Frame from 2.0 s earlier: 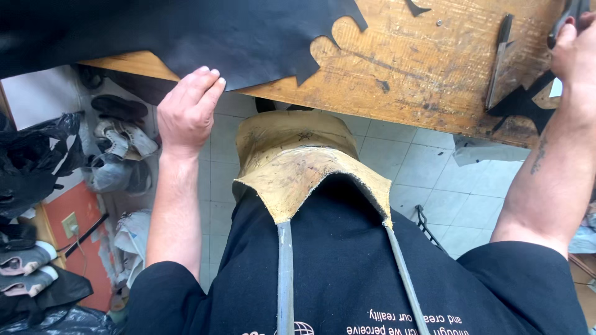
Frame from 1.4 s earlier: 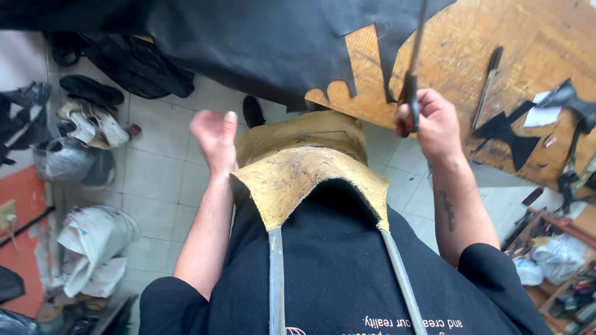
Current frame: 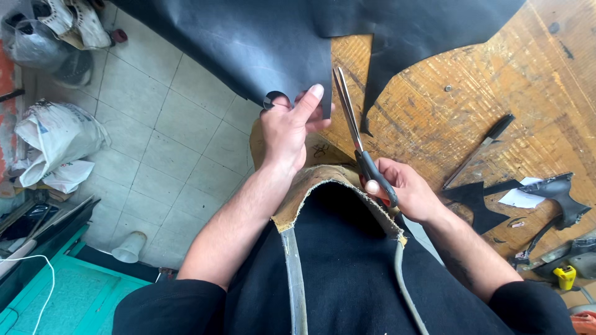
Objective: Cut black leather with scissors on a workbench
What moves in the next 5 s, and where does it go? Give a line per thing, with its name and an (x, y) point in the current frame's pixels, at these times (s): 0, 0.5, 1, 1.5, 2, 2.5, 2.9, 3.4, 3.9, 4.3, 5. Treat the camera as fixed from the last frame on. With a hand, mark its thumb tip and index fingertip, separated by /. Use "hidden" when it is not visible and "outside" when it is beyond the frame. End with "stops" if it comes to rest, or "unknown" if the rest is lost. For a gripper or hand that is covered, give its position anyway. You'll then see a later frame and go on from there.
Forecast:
black-handled scissors: (359, 149) (348, 135) (348, 131) (350, 132) (351, 130) (349, 137) stops
left hand: (319, 85)/(307, 99) (325, 91)/(324, 96) (329, 92)/(331, 99) (323, 92)/(328, 97) (316, 90)/(327, 95) (322, 94)/(326, 97) (327, 93)/(330, 97) (326, 90)/(330, 95) (328, 91)/(331, 97) stops
right hand: (359, 186)/(366, 186) (344, 176)/(353, 172) (344, 171)/(351, 167) (346, 168)/(353, 165) (351, 169)/(352, 168) (351, 175)/(353, 172) (342, 172)/(348, 169) (340, 173)/(349, 170) (338, 172)/(346, 168) (335, 175)/(345, 170) (332, 175)/(342, 170)

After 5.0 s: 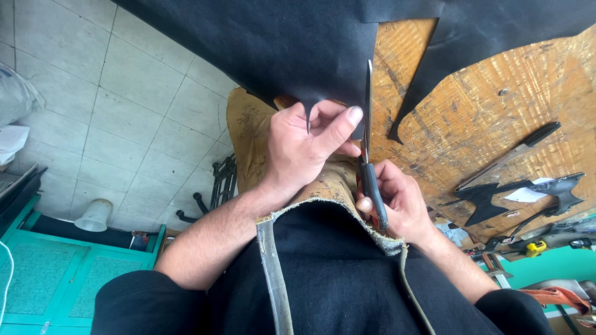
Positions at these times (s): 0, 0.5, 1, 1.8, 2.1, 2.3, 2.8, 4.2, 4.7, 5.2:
black-handled scissors: (366, 154) (364, 156) (363, 156) (367, 149) (365, 150) (366, 152) (367, 145) (367, 142) stops
large black leather sheet: (319, 35) (317, 37) (319, 34) (317, 30) (317, 29) (318, 29) (317, 27) (314, 20) (311, 12) (311, 12)
right hand: (350, 203)/(357, 191) (351, 204)/(357, 195) (352, 199)/(356, 192) (358, 197)/(364, 187) (355, 195)/(362, 186) (355, 195)/(361, 188) (358, 192)/(363, 182) stops

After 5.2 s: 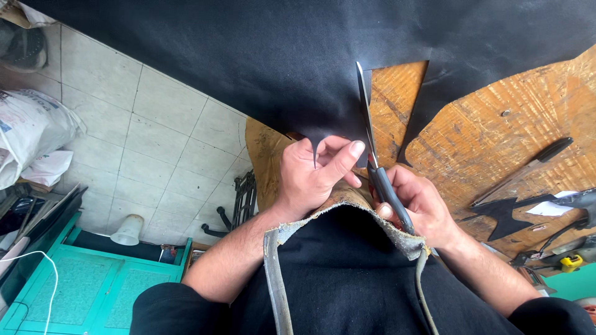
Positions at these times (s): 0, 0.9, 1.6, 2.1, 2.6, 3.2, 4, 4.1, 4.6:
black-handled scissors: (373, 160) (374, 155) (377, 153) (376, 151) (375, 148) (373, 145) (371, 140) (370, 140) (369, 135)
left hand: (359, 149)/(359, 149) (358, 153)/(359, 151) (359, 151)/(361, 149) (358, 153)/(360, 152) (358, 153)/(359, 153) (357, 154)/(358, 153) (357, 153)/(358, 157) (357, 152)/(358, 158) (356, 155)/(355, 166)
right hand: (371, 209)/(373, 199) (376, 205)/(378, 192) (380, 204)/(384, 192) (376, 203)/(378, 192) (375, 201)/(379, 187) (371, 201)/(374, 191) (364, 192)/(369, 183) (363, 191)/(367, 182) (359, 189)/(363, 179)

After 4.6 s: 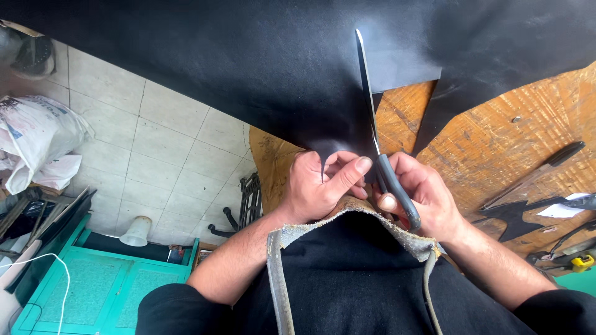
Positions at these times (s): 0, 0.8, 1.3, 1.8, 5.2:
black-handled scissors: (376, 144) (374, 148) (372, 142) (372, 139) outside
large black leather sheet: (319, 61) (318, 61) (315, 63) (307, 65) (406, 126)
left hand: (364, 165)/(363, 176) (364, 166)/(363, 180) (362, 169)/(360, 181) (362, 171)/(361, 185) (118, 9)/outside
right hand: (367, 198)/(371, 187) (371, 203)/(376, 194) (366, 199)/(371, 192) (367, 197)/(372, 188) outside

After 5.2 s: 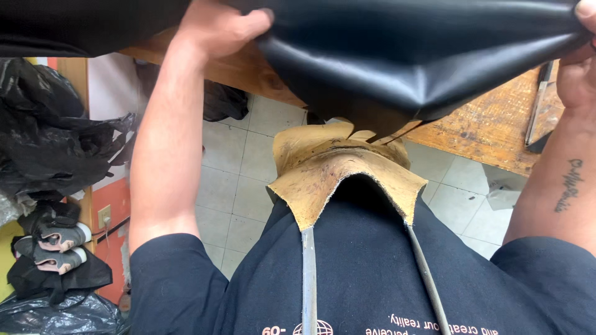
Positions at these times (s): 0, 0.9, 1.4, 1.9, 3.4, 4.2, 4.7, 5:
black-handled scissors: (589, 37) (491, 34) (468, 63) (466, 68) (446, 155) (429, 126) (438, 125) (439, 125)
large black leather sheet: (372, 47) (319, 54) (338, 66) (354, 91) (375, 130) (375, 108) (368, 111) (368, 114)
right hand: (576, 9)/(583, 1) (465, 62)/(492, 56) (450, 73)/(472, 67) (450, 80)/(475, 75) (475, 183)/(482, 175) (466, 133)/(476, 127) (475, 131)/(482, 127) (477, 131)/(480, 126)

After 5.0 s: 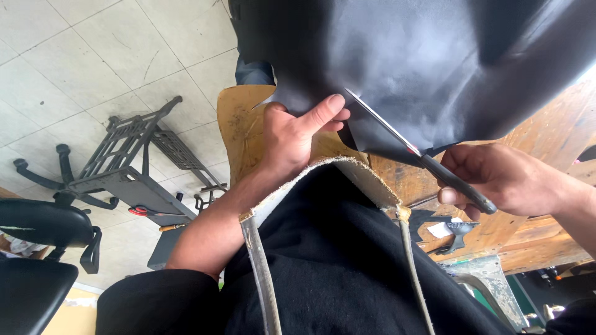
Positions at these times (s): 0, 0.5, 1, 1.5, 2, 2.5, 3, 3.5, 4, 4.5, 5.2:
black-handled scissors: (413, 151) (396, 138) (391, 134) (391, 133) (387, 132) (386, 134) (386, 134) (387, 136) (384, 135) stops
large black leather sheet: (405, 65) (400, 57) (393, 61) (395, 62) (394, 63) (392, 60) (392, 60) (393, 56) (390, 52) (388, 52) (381, 47)
left hand: (340, 99)/(336, 102) (344, 102)/(340, 108) (345, 103)/(343, 115) (345, 104)/(345, 121) (344, 105)/(345, 119) (344, 103)/(345, 123) (344, 103)/(345, 120) (345, 103)/(346, 120) (344, 104)/(345, 117) (343, 101)/(343, 118) (334, 95)/(337, 112)
right hand: (440, 197)/(441, 190) (417, 187)/(427, 177) (414, 185)/(419, 169) (414, 181)/(420, 170) (408, 184)/(416, 167) (406, 182)/(413, 169) (406, 183)/(417, 170) (406, 185)/(417, 173) (403, 183)/(414, 171) (402, 183)/(414, 167) (403, 181)/(416, 166)

